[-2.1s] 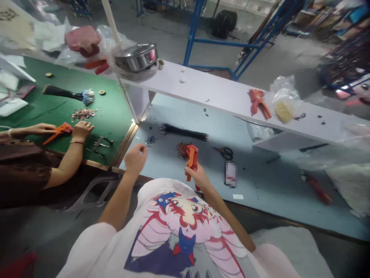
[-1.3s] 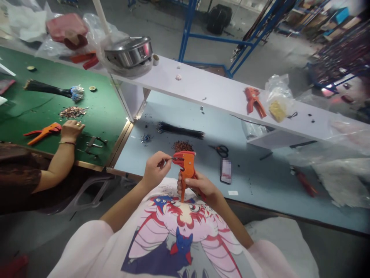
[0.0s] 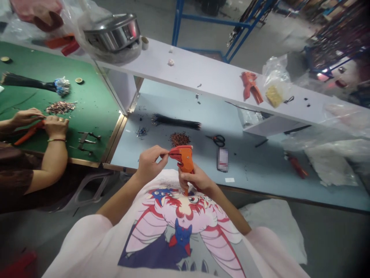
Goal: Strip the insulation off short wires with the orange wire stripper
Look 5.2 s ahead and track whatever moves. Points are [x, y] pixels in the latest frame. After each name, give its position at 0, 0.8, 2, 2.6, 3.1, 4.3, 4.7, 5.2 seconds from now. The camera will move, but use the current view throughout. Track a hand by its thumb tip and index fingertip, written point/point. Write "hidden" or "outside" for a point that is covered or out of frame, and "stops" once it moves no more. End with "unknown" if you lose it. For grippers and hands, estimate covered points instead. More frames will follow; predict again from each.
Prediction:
orange wire stripper: [186, 159] [183, 159] [182, 166] [182, 166] [182, 166] [185, 156] [188, 151] [187, 155]
short black wire: [160, 158] [158, 155] [151, 150] [154, 149] [162, 147] [161, 153] [162, 151] [161, 154]
left hand: [167, 155]/[170, 156] [163, 153]/[165, 153] [153, 151]/[154, 153] [157, 150]/[157, 150] [164, 148]/[163, 148] [165, 154]/[162, 154] [166, 152]/[164, 151] [167, 152]/[168, 152]
right hand: [179, 176]/[184, 180] [186, 165]/[187, 160] [224, 149]/[220, 147] [188, 155]/[188, 156] [192, 157]/[189, 156] [187, 165]/[184, 164] [190, 162]/[181, 160] [190, 168]/[181, 167]

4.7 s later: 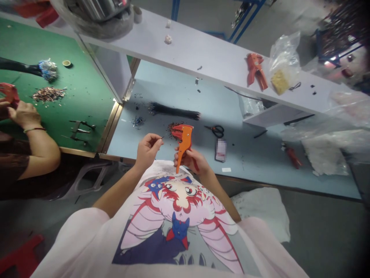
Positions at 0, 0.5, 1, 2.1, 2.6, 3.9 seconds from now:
orange wire stripper: [186, 141] [184, 144] [184, 145] [183, 147] [181, 145] [175, 154]
right hand: [187, 151]/[177, 150] [187, 157]/[177, 156] [186, 157]/[178, 159] [185, 159]/[177, 162] [182, 160]/[180, 163] [168, 145]/[167, 139]

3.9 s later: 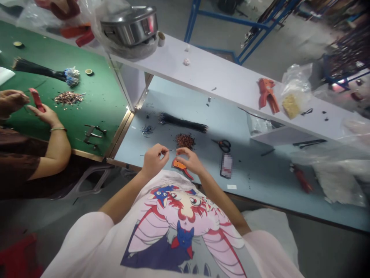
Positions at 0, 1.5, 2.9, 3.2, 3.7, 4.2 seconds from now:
orange wire stripper: [181, 166] [181, 166] [181, 166] [181, 166] [183, 166] [184, 158]
short black wire: [162, 153] [164, 164] [173, 159] [160, 155] [162, 149] [160, 147]
left hand: [167, 153]/[168, 154] [168, 162]/[170, 163] [175, 160]/[175, 163] [166, 154]/[165, 157] [167, 149]/[164, 151] [165, 145]/[162, 145]
right hand: [176, 158]/[176, 151] [190, 148]/[190, 149] [182, 153]/[179, 157] [186, 156]/[184, 157] [188, 171]/[188, 166] [187, 171]/[178, 163]

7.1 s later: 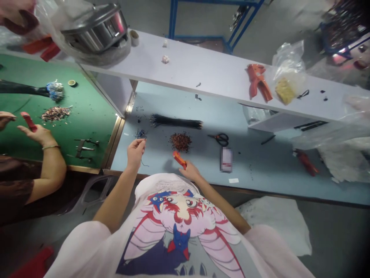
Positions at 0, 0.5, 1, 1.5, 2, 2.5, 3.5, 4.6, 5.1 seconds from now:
orange wire stripper: [180, 160] [159, 158] [169, 157] [182, 156] [192, 164] [207, 160] [213, 164] [201, 159] [191, 158]
short black wire: [142, 152] [136, 159] [143, 159] [150, 160] [155, 166] [169, 163] [170, 163] [171, 165] [168, 170]
left hand: [146, 142]/[146, 141] [140, 152]/[140, 151] [146, 152]/[147, 151] [154, 161]/[154, 158] [170, 170]/[173, 169] [153, 167]/[155, 165] [150, 165]/[150, 167] unknown
right hand: [180, 169]/[182, 165] [167, 163]/[164, 150] unknown

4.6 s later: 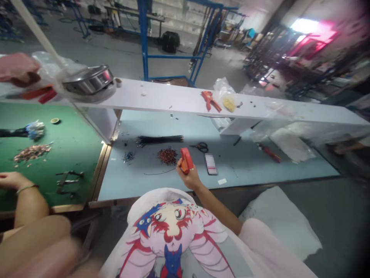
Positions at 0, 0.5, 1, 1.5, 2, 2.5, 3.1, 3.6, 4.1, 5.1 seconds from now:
orange wire stripper: [186, 161] [177, 163] [179, 160] [175, 164] [173, 172] [174, 175] [173, 175] [172, 171] [169, 169] [173, 167]
short black wire: [161, 173] [159, 178] [159, 177] [159, 177] [145, 178] [145, 180] [147, 180] [148, 173] [152, 170] [146, 172]
right hand: [177, 168]/[178, 166] [172, 171]/[175, 170] [169, 170]/[171, 167] [168, 173]/[169, 169] [175, 184]/[169, 181] [175, 184]/[168, 184] [172, 186]/[168, 187] [169, 182]/[173, 186] [165, 176]/[170, 178] [174, 179]/[171, 173]

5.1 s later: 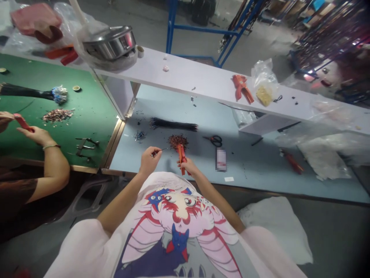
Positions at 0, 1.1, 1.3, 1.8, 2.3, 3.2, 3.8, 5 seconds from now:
orange wire stripper: [182, 154] [189, 157] [186, 160] [182, 159] [182, 160] [193, 149] [205, 143] [184, 154]
short black wire: [156, 154] [159, 156] [159, 155] [157, 158] [158, 158] [155, 163] [151, 160] [157, 155]
left hand: [161, 152]/[161, 152] [165, 153]/[166, 154] [164, 155]/[165, 155] [162, 157]/[164, 156] [163, 157]/[165, 156] [165, 160]/[166, 159] [157, 159]/[159, 159] [164, 153]/[165, 152]
right hand: [181, 166]/[179, 159] [190, 170]/[181, 164] [187, 174]/[178, 168] [182, 175]/[176, 169] [181, 173]/[177, 172] [180, 165]/[182, 158] [189, 152]/[191, 148] [188, 168]/[177, 167]

